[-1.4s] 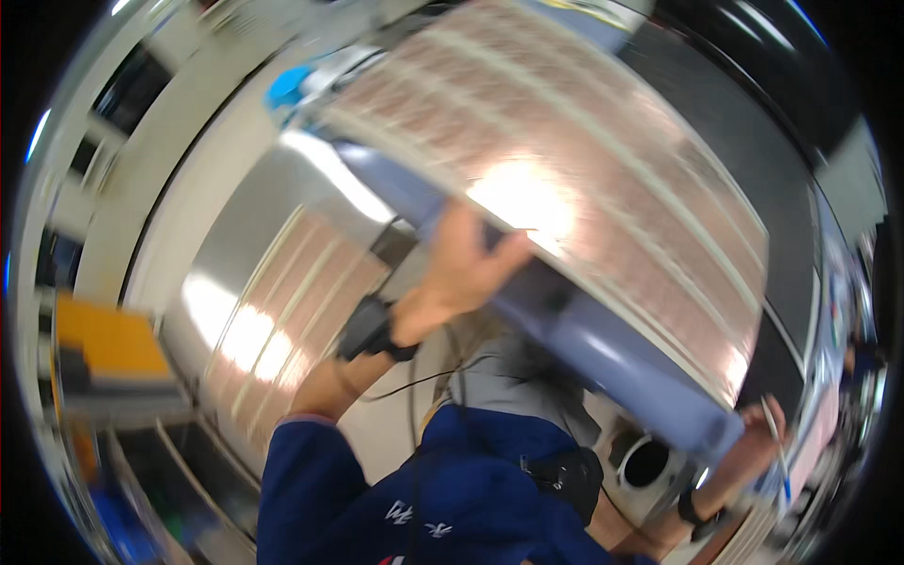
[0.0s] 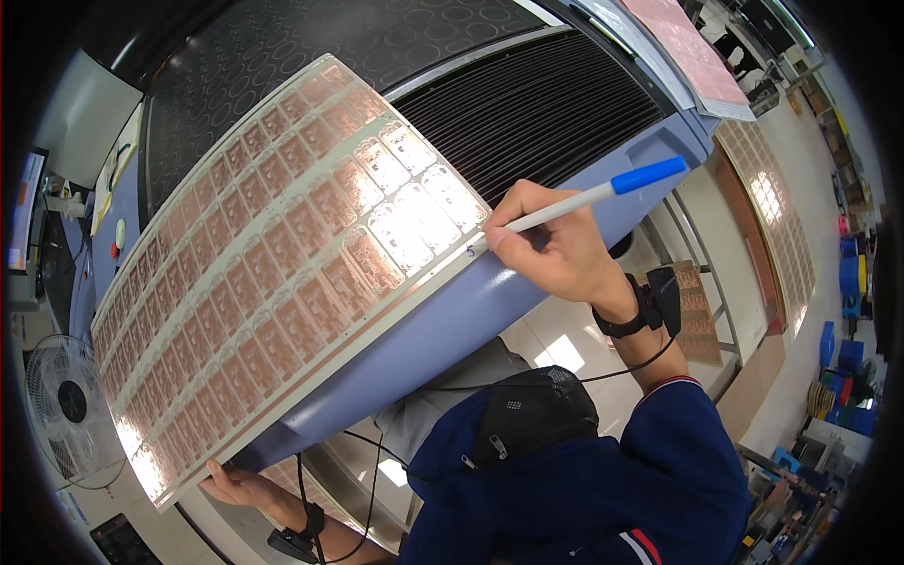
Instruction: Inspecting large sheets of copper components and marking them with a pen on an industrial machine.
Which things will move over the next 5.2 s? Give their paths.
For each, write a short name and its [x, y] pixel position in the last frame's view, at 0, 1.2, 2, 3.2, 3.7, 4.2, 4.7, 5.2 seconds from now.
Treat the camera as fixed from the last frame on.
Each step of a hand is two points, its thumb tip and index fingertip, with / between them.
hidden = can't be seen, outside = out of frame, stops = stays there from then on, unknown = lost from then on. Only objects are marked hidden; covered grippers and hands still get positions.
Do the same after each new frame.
large copper circuit sheet: [268, 254] [174, 380] [330, 525] hidden hidden hidden hidden hidden
large copper circuit sheet: [770, 212] [770, 212] [770, 212] [770, 212] [770, 222] [757, 210] [850, 163] outside
white pen with blue cap: [586, 199] [622, 167] [640, 144] [745, 218] [746, 274] [773, 276] [823, 420] [591, 343]
left hand: [204, 463]/[189, 449] [201, 553]/[179, 538] [389, 532]/[389, 528] [275, 482]/[264, 474] [217, 463]/[217, 455] [163, 442]/[176, 435] [179, 412]/[189, 404] [186, 401]/[197, 395]
right hand: [495, 241]/[498, 242] [587, 161]/[574, 163] [601, 136]/[588, 142] [752, 212]/[765, 207] [754, 277]/[757, 269] [770, 253]/[769, 254] [855, 352]/[857, 340] [557, 197]/[512, 174]

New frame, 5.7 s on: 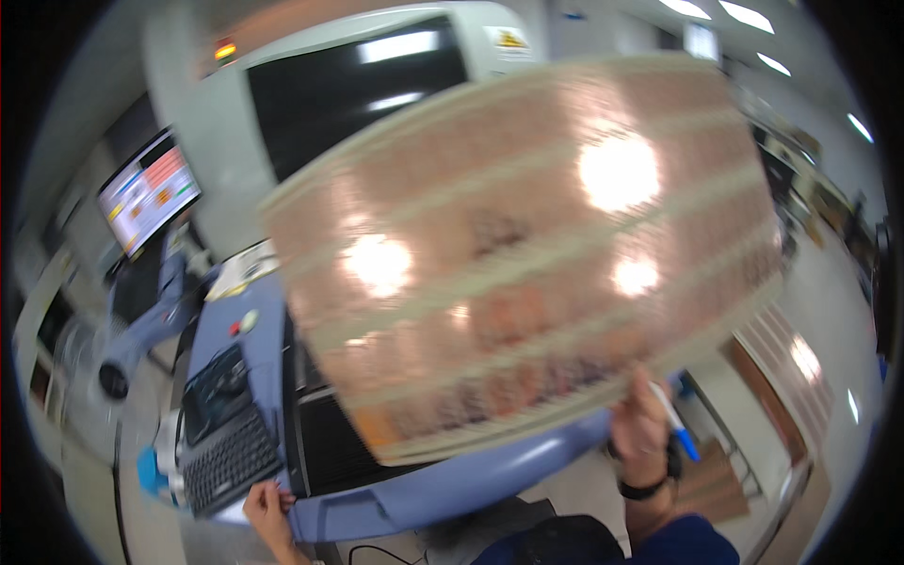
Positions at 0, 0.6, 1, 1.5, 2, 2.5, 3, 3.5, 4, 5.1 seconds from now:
large copper circuit sheet: [530, 254] [504, 314] [430, 392] [418, 268] [423, 301] [425, 296] [427, 293] [399, 245] hidden hidden
white pen with blue cap: [672, 418] [709, 415] [640, 391] [459, 345] [467, 379] [455, 374] [453, 378] [425, 376] [456, 390] [432, 438]
left hand: [269, 482]/[277, 487] [278, 489]/[285, 490] [276, 492]/[283, 492] [271, 487]/[280, 487] [268, 492]/[275, 492] [219, 498]/[210, 492] [234, 459]/[226, 452] [380, 390]/[373, 386] [396, 416]/[389, 411] [421, 439]/[412, 423]
right hand: [642, 375]/[632, 366] [667, 395]/[658, 367] [581, 379]/[557, 354] [436, 338]/[435, 308] [440, 377]/[449, 341] [436, 382]/[446, 348] [435, 386]/[444, 350] [395, 361]/[389, 344] [406, 392]/[395, 387] [426, 457]/[390, 422]

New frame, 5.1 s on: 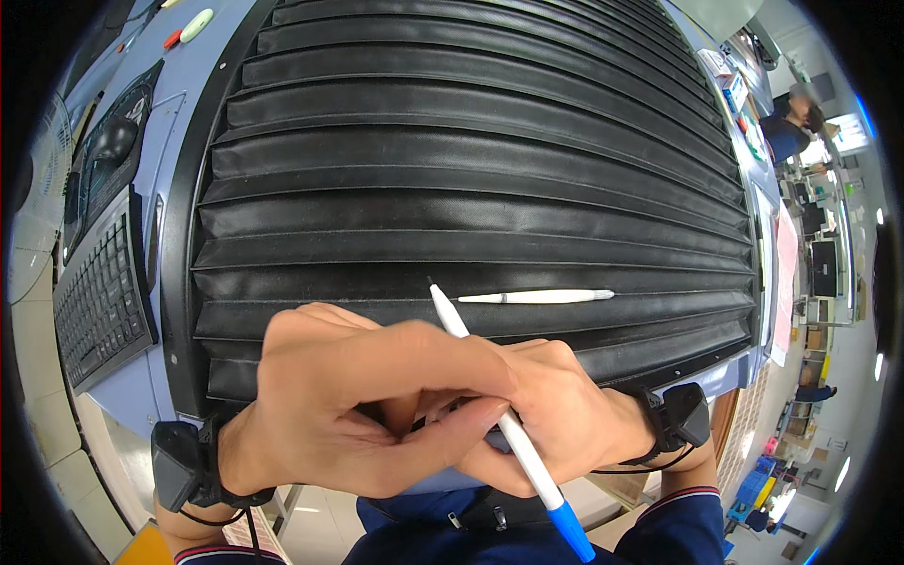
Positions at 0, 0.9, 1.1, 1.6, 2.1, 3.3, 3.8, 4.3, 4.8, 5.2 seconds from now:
white pen with blue cap: [506, 421] [513, 431] [513, 430] [516, 436] stops
left hand: [474, 404]/[480, 377] [473, 412]/[483, 391] [476, 413]/[479, 392] [483, 416]/[488, 396] [477, 425]/[481, 408] [484, 423]/[493, 400] [481, 427]/[485, 407] [479, 429]/[483, 410] [480, 425]/[483, 405] [480, 420]/[479, 402]
right hand: [461, 426]/[416, 345] [461, 441]/[430, 411] [459, 441]/[430, 417] [467, 448]/[414, 408] [469, 448]/[429, 422] [470, 446]/[421, 421] [468, 447]/[420, 423] [469, 448]/[422, 428] [472, 449]/[417, 425] [470, 449]/[413, 425]

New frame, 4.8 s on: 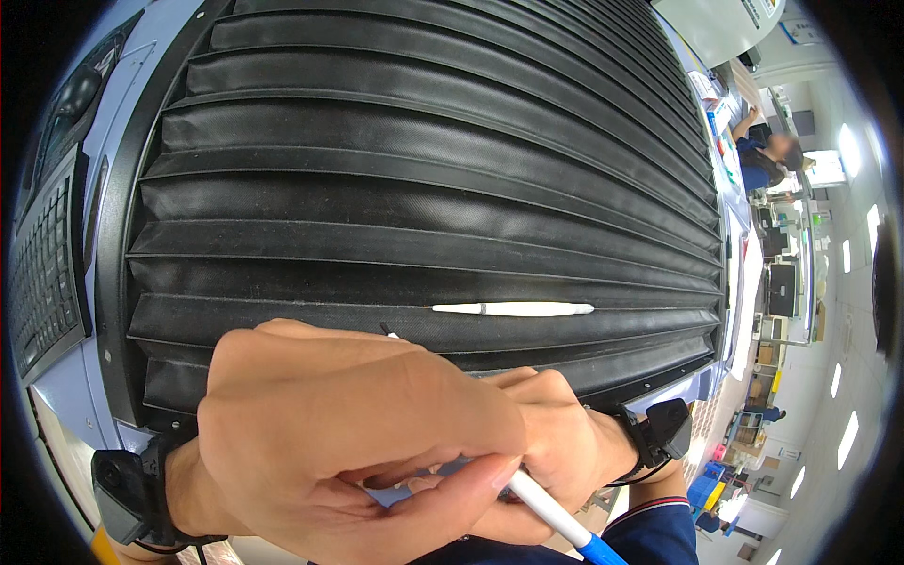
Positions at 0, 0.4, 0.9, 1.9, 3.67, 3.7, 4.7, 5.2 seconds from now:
large copper circuit sheet: hidden hidden hidden hidden [555, 61] [555, 61] outside [572, 48]
white pen with blue cap: [513, 475] [510, 473] [514, 475] [517, 481] [594, 166] [593, 166] [830, 143] [657, 197]
left hand: [469, 454]/[480, 435] [470, 449]/[476, 432] [472, 455]/[478, 439] [472, 461]/[483, 444] [244, 110]/[207, 68] [250, 115]/[213, 75] [331, 139]/outside [295, 111]/[276, 58]
right hand: [457, 478]/[398, 459] [455, 479]/[395, 460] [455, 475]/[403, 454] [455, 484]/[397, 457] [586, 140]/[600, 116] [577, 144]/[591, 119] [824, 83]/[788, 43] [637, 153]/[610, 131]

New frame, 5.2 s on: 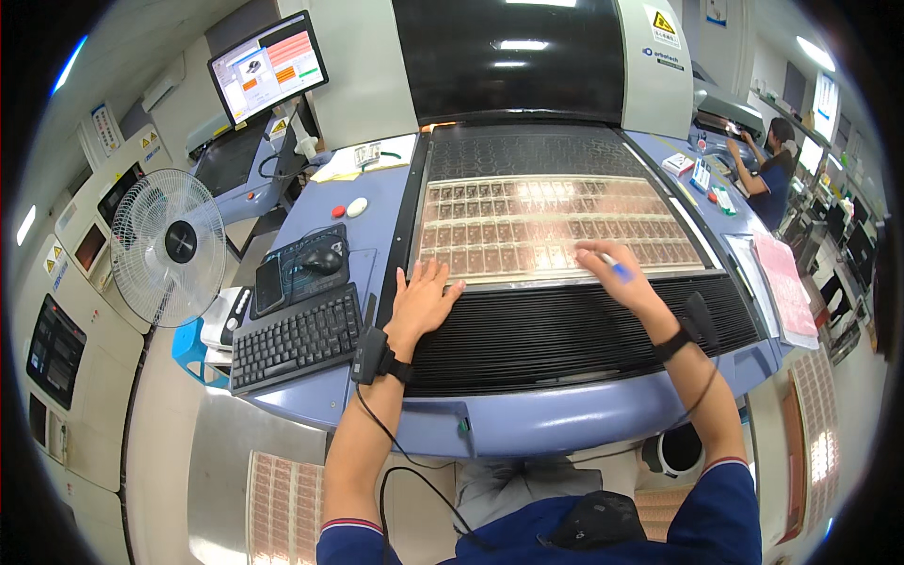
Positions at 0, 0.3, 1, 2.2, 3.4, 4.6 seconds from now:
large copper circuit sheet: [554, 225] [548, 227] [558, 229] [559, 157] hidden hidden
white pen with blue cap: [613, 264] [598, 289] [591, 295] [560, 305] [582, 299] [551, 325]
left hand: [461, 286]/[442, 265] [466, 296]/[443, 272] [417, 306]/[404, 280] [493, 294]/[497, 278] [511, 325]/[518, 320] [508, 328]/[511, 324]
right hand: [586, 253]/[582, 250] [585, 276]/[593, 267] [579, 286]/[589, 274] [545, 282]/[540, 265] [549, 302]/[530, 292] [528, 322]/[522, 301]

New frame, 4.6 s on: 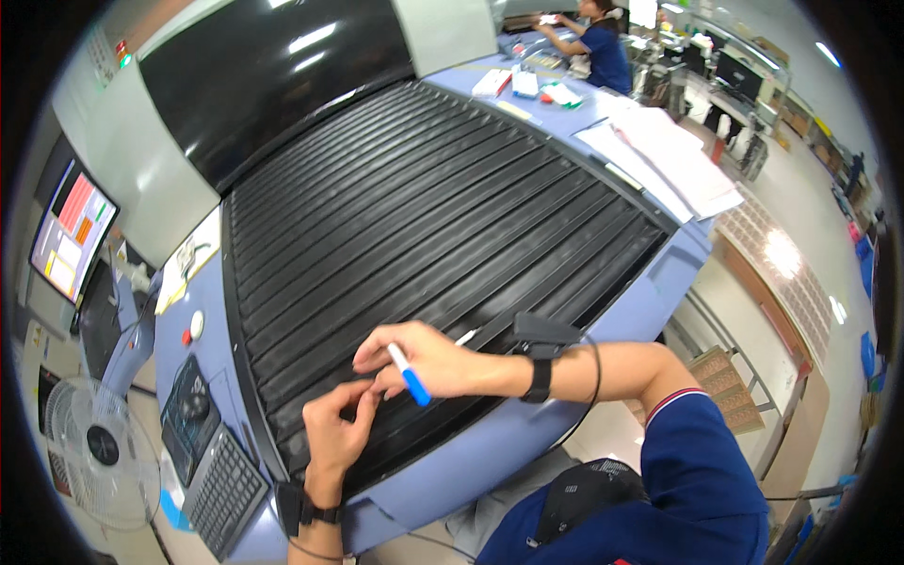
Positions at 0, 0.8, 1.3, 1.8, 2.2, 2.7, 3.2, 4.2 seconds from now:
white pen with blue cap: [405, 370] [400, 392] [411, 387] [436, 354] [434, 345] [439, 341] [435, 343] [439, 315]
left hand: [366, 393]/[369, 385] [364, 394]/[365, 389] [358, 391]/[358, 388] [370, 381]/[376, 370] [368, 376]/[375, 370] [372, 376]/[379, 370] [369, 378]/[377, 377] [364, 359]/[357, 361]
right hand: [377, 384]/[362, 361] [384, 393]/[362, 377] [383, 394]/[353, 376] [389, 371]/[367, 352] [393, 367]/[369, 351] [396, 364]/[372, 347] [393, 365]/[370, 349] [391, 337]/[374, 318]

